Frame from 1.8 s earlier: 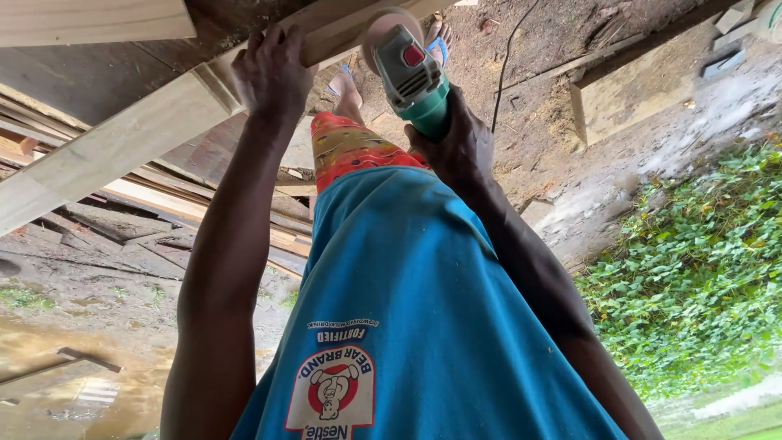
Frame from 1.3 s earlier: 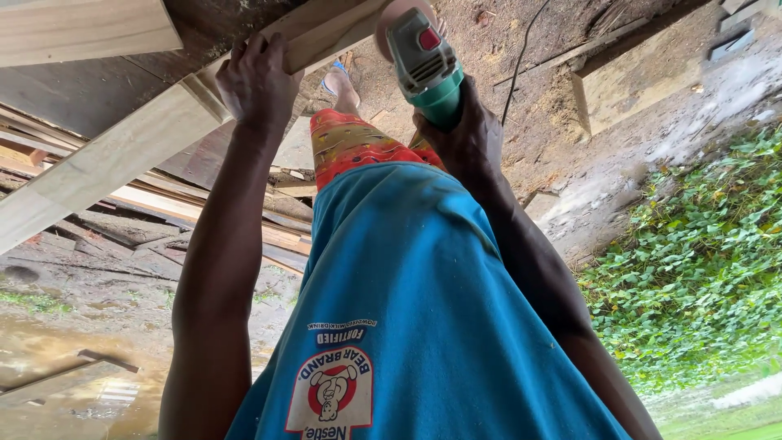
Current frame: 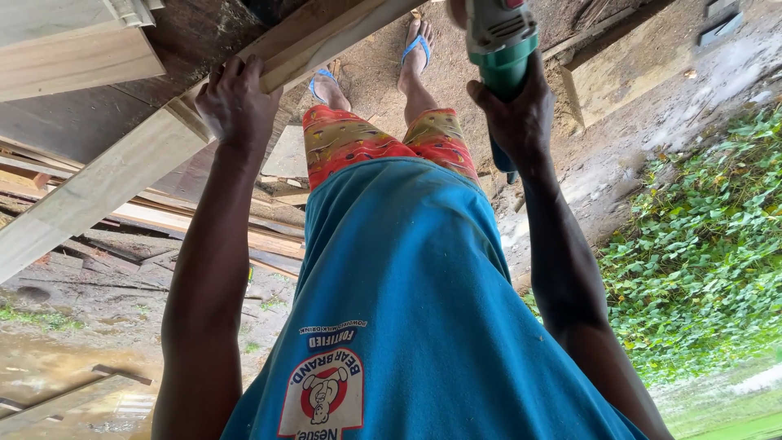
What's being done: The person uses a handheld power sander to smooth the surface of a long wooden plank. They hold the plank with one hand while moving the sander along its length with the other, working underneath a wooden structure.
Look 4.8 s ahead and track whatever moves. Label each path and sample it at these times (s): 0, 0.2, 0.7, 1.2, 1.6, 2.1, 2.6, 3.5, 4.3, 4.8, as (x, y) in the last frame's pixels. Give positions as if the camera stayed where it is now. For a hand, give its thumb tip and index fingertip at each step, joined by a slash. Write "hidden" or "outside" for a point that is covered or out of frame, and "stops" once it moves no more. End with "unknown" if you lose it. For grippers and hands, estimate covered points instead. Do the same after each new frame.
green and grey power sander: (501, 37) (537, 29) (356, 97) (389, 78) (420, 68) (452, 54) (491, 26) (555, 83) (521, 103) (366, 84)
short wooden plank with tenon ends: (336, 32) (335, 33) (322, 38) (332, 31) (344, 24) (339, 30) (337, 30) (350, 22) (331, 28) (309, 23)
left hand: (287, 87)/(262, 64) (284, 84)/(260, 61) (262, 74)/(260, 63) (275, 77)/(259, 69) (277, 74)/(261, 73) (288, 84)/(261, 78) (281, 91)/(257, 66) (303, 138)/(291, 114) (273, 85)/(262, 75) (267, 78)/(251, 49)
right hand: (471, 87)/(503, 55) (498, 79)/(530, 46) (364, 140)/(381, 87) (391, 128)/(416, 77) (417, 121)/(445, 71) (443, 108)/(475, 63) (472, 84)/(503, 42) (510, 116)/(541, 103) (484, 140)/(516, 124) (372, 132)/(393, 94)

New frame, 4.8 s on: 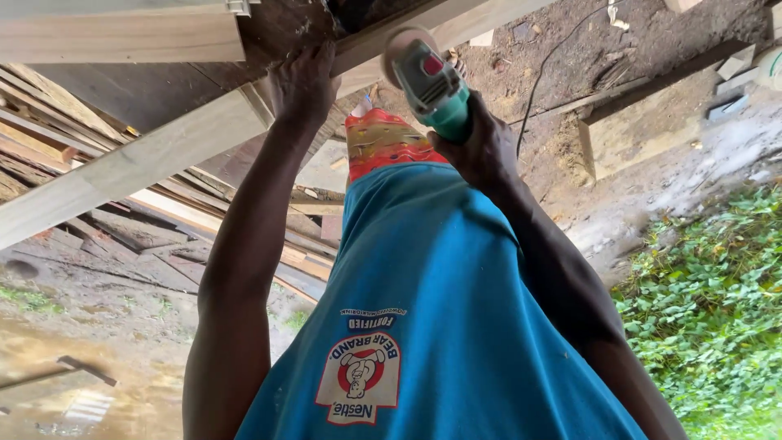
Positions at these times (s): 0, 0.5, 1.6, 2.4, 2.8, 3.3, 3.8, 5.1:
green and grey power sander: (435, 90) (413, 86) (477, 59) (535, 38) (579, 30) (423, 85) (440, 73) (564, 25)
short wooden plank with tenon ends: (385, 34) (379, 37) (392, 35) (387, 38) (389, 37) (376, 40) (399, 28) (408, 27)
left hand: (334, 78)/(330, 48) (337, 79)/(330, 52) (322, 69)/(327, 55) (330, 85)/(325, 52) (330, 81)/(327, 52) (330, 80)/(329, 50) (331, 63)/(331, 59) (335, 80)/(326, 54)
right hand: (432, 135)/(457, 104) (415, 133)/(436, 91) (462, 111)/(494, 70) (509, 88)/(543, 52) (542, 74)/(576, 46) (421, 128)/(446, 97) (438, 125)/(466, 84) (531, 76)/(568, 46)

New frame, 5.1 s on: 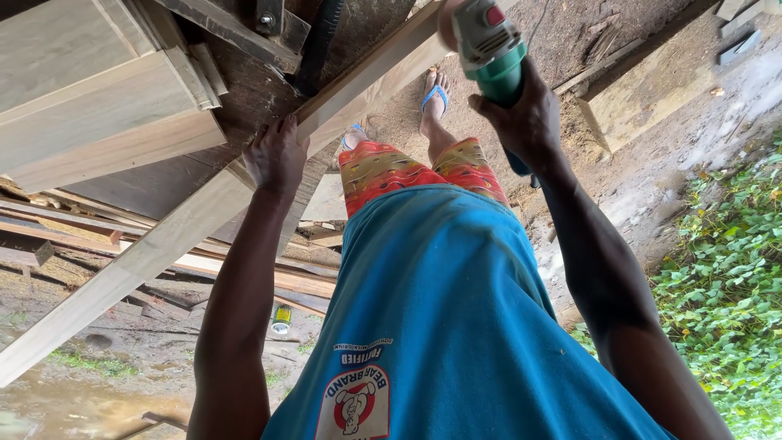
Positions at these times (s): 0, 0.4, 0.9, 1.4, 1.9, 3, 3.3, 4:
green and grey power sander: (491, 49) (583, 89) (595, 147) (582, 144) (434, 145) (430, 127) (449, 117) (511, 101)
short wooden plank with tenon ends: (360, 76) (352, 86) (350, 91) (389, 77) (366, 99) (344, 109) (346, 108) (352, 106)
left hand: (307, 138)/(292, 120) (340, 139)/(284, 103) (378, 74)/(372, 92) (358, 115)/(342, 105) (326, 136)/(302, 107) (321, 134)/(300, 115) (319, 140)/(297, 127) (319, 136)/(297, 119)
right hand: (473, 101)/(502, 65) (543, 125)/(578, 105) (561, 171)/(583, 166) (542, 169)/(569, 159) (428, 190)/(449, 157) (421, 169)/(446, 141) (433, 158)/(460, 134) (482, 143)/(510, 120)

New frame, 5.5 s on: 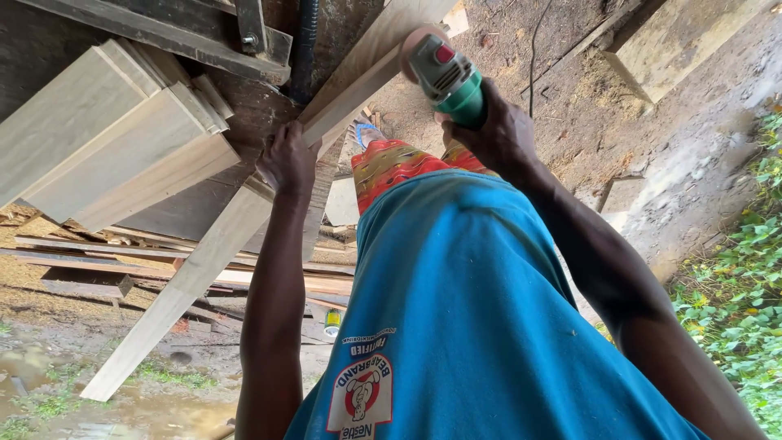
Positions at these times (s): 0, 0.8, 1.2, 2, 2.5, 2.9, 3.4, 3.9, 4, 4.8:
green and grey power sander: (450, 81) (564, 69) (528, 88) (397, 124) (386, 122) (412, 91) (442, 56) (499, 24) (483, 36) (410, 91)
left hand: (323, 142)/(300, 131) (349, 192)/(312, 135) (328, 189)/(319, 130) (323, 146)/(301, 127) (318, 144)/(300, 121) (322, 144)/(297, 123) (322, 145)/(299, 125) (322, 143)/(300, 126) (322, 142)/(299, 124) (315, 144)/(303, 140)
right hand: (444, 125)/(469, 87) (534, 111)/(558, 85) (503, 129)/(532, 109) (408, 165)/(422, 122) (401, 161)/(411, 119) (416, 140)/(436, 98) (444, 110)/(462, 71) (479, 72)/(505, 47) (468, 89)/(489, 57) (424, 140)/(436, 95)

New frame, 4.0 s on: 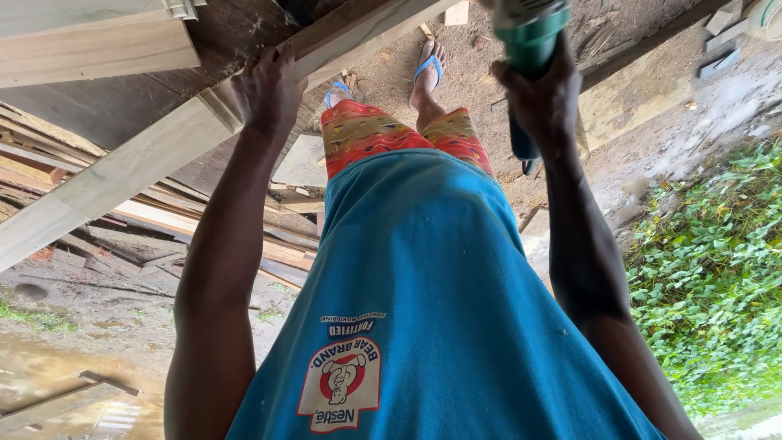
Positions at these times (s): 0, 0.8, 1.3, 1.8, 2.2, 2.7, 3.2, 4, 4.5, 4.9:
green and grey power sander: (530, 20) (435, 51) (490, 28) (556, 3) (393, 77) (534, 10) (526, 68) (386, 93) (443, 77) (492, 58)
short wooden plank with tenon ends: (354, 32) (362, 20) (365, 19) (366, 19) (362, 22) (357, 30) (369, 36) (349, 43) stops
left hand: (309, 77)/(289, 45) (301, 76)/(290, 65) (303, 79)/(288, 56) (305, 81)/(286, 59) (301, 78)/(289, 67) (296, 74)/(296, 45) (333, 90)/(287, 21) (314, 94)/(281, 33) stops
right hand: (496, 69)/(526, 43) (433, 108)/(459, 65) (474, 85)/(507, 48) (513, 56)/(551, 31) (396, 130)/(422, 79) (498, 66)/(531, 45) (494, 110)/(522, 81) (384, 132)/(408, 99) (431, 114)/(456, 91) (466, 96)/(493, 76)

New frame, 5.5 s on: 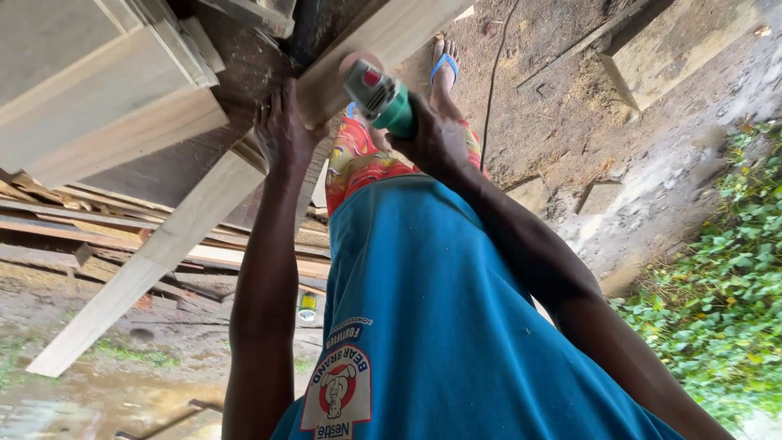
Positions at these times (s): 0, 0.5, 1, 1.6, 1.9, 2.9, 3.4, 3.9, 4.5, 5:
green and grey power sander: (381, 98) (410, 56) (521, 52) (536, 100) (492, 101) (461, 134) (503, 119) (525, 88) (423, 78) (364, 118)
short wooden plank with tenon ends: (367, 51) (366, 61) (368, 50) (275, 185) (207, 219) (76, 110) (76, 110) (76, 110) hidden hidden
short wooden plank with tenon ends: (49, 34) (49, 34) (49, 34) (49, 34) (49, 34) outside (262, 171) (353, 69) (348, 70) (334, 77)
left hand: (326, 127)/(290, 79) (324, 127)/(294, 84) (338, 113)/(309, 63) (265, 221)/(235, 195) (213, 242)/(168, 226) (25, 93)/outside (279, 206)/(230, 179) (339, 88)/(337, 75) (317, 118)/(293, 101) (292, 123)/(292, 101)
right hand: (390, 140)/(404, 94) (411, 106)/(432, 69) (489, 96)/(522, 72) (509, 132)/(533, 103) (463, 131)/(484, 97) (434, 163)/(454, 141) (471, 154)/(492, 134) (496, 136)/(522, 104) (418, 130)/(439, 97) (377, 161)/(388, 112)

